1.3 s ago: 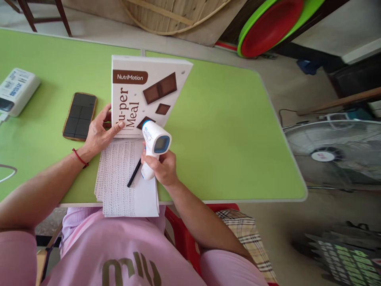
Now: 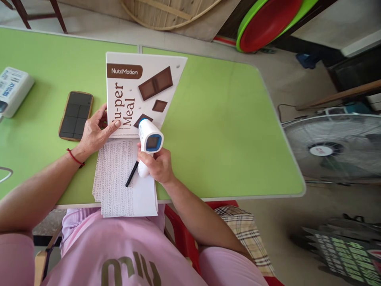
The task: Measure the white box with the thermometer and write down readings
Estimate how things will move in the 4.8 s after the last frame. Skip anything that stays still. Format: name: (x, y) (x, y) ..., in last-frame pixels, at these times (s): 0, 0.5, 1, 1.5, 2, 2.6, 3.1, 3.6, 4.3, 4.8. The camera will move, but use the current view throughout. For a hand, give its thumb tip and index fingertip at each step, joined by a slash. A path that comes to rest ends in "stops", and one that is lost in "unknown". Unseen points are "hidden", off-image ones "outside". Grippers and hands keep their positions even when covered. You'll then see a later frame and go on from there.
white NutriMotion box: (141, 95) (141, 95) (141, 95) (138, 90) (138, 87) stops
white and blue infrared thermometer: (148, 145) (148, 145) (147, 146) (148, 142) (171, 135) (183, 138) stops
black pen: (135, 168) (135, 168) (135, 168) (135, 168) (135, 168) (134, 168) (181, 163) (147, 153) stops
left hand: (124, 124)/(120, 113) (125, 125)/(121, 113) (124, 125)/(120, 111) (119, 124)/(107, 97) (117, 126)/(102, 97) (110, 133)/(104, 130) (114, 141)/(112, 138) (115, 138)/(114, 141) (113, 140)/(113, 142) (113, 140)/(113, 142)
right hand: (136, 154)/(141, 156) (136, 153)/(140, 156) (136, 153)/(141, 155) (137, 152)/(144, 149) (170, 143)/(176, 129) (146, 150)/(138, 148) (148, 145)/(149, 145) (131, 144)/(134, 147) stops

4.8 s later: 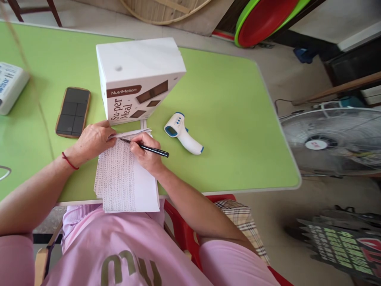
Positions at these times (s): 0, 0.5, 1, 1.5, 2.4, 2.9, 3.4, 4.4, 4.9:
white NutriMotion box: (138, 80) (138, 80) (138, 80) (138, 80) (138, 80) (138, 80) (135, 81) (144, 91) (141, 90)
white and blue infrared thermometer: (182, 133) (182, 133) (182, 133) (182, 133) (182, 133) (182, 133) (182, 133) (180, 126) (168, 138)
black pen: (145, 147) (145, 147) (148, 147) (147, 147) (156, 149) (144, 148) (125, 146) stops
right hand: (131, 142)/(132, 145) (132, 141)/(133, 145) (134, 141)/(134, 145) (134, 142)/(135, 145) (142, 140)/(141, 143) (151, 140)/(143, 134) (138, 145)/(132, 145) (176, 136)/(182, 130) (154, 150)/(151, 143)

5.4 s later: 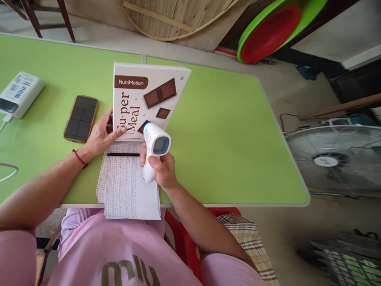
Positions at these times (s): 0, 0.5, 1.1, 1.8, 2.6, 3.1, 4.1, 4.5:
white and blue infrared thermometer: (154, 150) (149, 154) (149, 154) (148, 155) (149, 152) (149, 148) (180, 140) (185, 142)
left hand: (128, 129)/(122, 114) (126, 132)/(124, 119) (129, 137)/(124, 118) (129, 137)/(124, 122) (129, 135)/(122, 118) (130, 131)/(119, 113) (117, 141)/(108, 106) (114, 142)/(107, 105)
right hand: (146, 157)/(143, 154) (136, 162)/(139, 160) (136, 162)/(141, 163) (134, 163)/(135, 159) (136, 160)/(134, 153) (141, 159)/(147, 157) (171, 146)/(171, 137) (147, 154)/(147, 155)

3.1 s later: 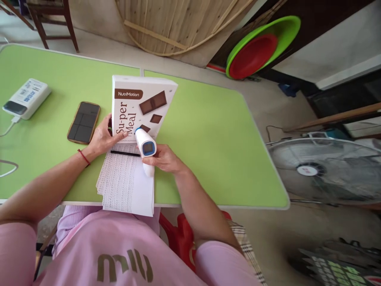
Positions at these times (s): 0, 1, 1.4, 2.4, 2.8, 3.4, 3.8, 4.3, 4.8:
white NutriMotion box: (141, 109) (147, 105) stops
white and blue infrared thermometer: (146, 150) (175, 144) (179, 146) stops
black pen: (130, 154) (130, 154) (135, 154) (160, 149) stops
left hand: (130, 134)/(120, 118) (117, 144)/(110, 111) (114, 145)/(109, 111) (128, 166)/(127, 159) stops
right hand: (139, 160)/(144, 159) (167, 150)/(167, 142) (144, 156)/(144, 158) (144, 146)/(146, 149) stops

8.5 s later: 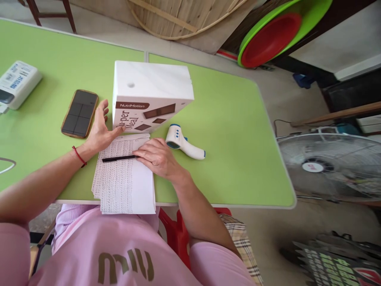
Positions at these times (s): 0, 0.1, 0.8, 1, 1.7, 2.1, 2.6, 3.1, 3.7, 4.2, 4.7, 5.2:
white NutriMotion box: (149, 95) (149, 95) (143, 91) stops
white and blue infrared thermometer: (183, 143) (183, 143) (189, 127) (154, 140) (147, 142) (148, 142) (148, 142) (147, 143) (147, 143) (169, 131) (172, 136) (175, 138)
black pen: (124, 157) (124, 157) (124, 157) (124, 157) (124, 157) (124, 157) (124, 157) (124, 157) (124, 157) (124, 157) (124, 157) (133, 149)
right hand: (134, 156)/(130, 154) (139, 154)/(138, 152) (172, 137)/(170, 133) (144, 151)/(144, 152) (138, 147)/(137, 150) (138, 148)/(139, 153) (138, 147)/(138, 152) (137, 148)/(138, 153) (137, 150)/(140, 153) (161, 146)/(165, 135) (166, 146)/(173, 130) (144, 149)/(145, 151)

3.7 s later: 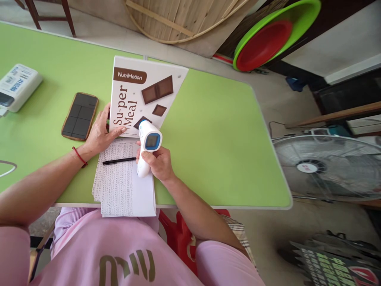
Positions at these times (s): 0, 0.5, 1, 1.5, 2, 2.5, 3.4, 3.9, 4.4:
white and blue infrared thermometer: (148, 146) (169, 134) (172, 138) (175, 141) stops
black pen: (125, 160) (125, 160) (125, 160) (134, 152) (167, 150) (162, 150) stops
left hand: (127, 129)/(120, 110) (122, 129)/(110, 102) (116, 131)/(107, 107) (119, 139)/(106, 143) (130, 156)/(129, 148) (128, 159)/(129, 148) stops
right hand: (138, 153)/(140, 156) (161, 149)/(165, 138) (166, 148)/(172, 132) (145, 152)/(145, 153) (145, 145)/(146, 144) (142, 146)/(144, 149) stops

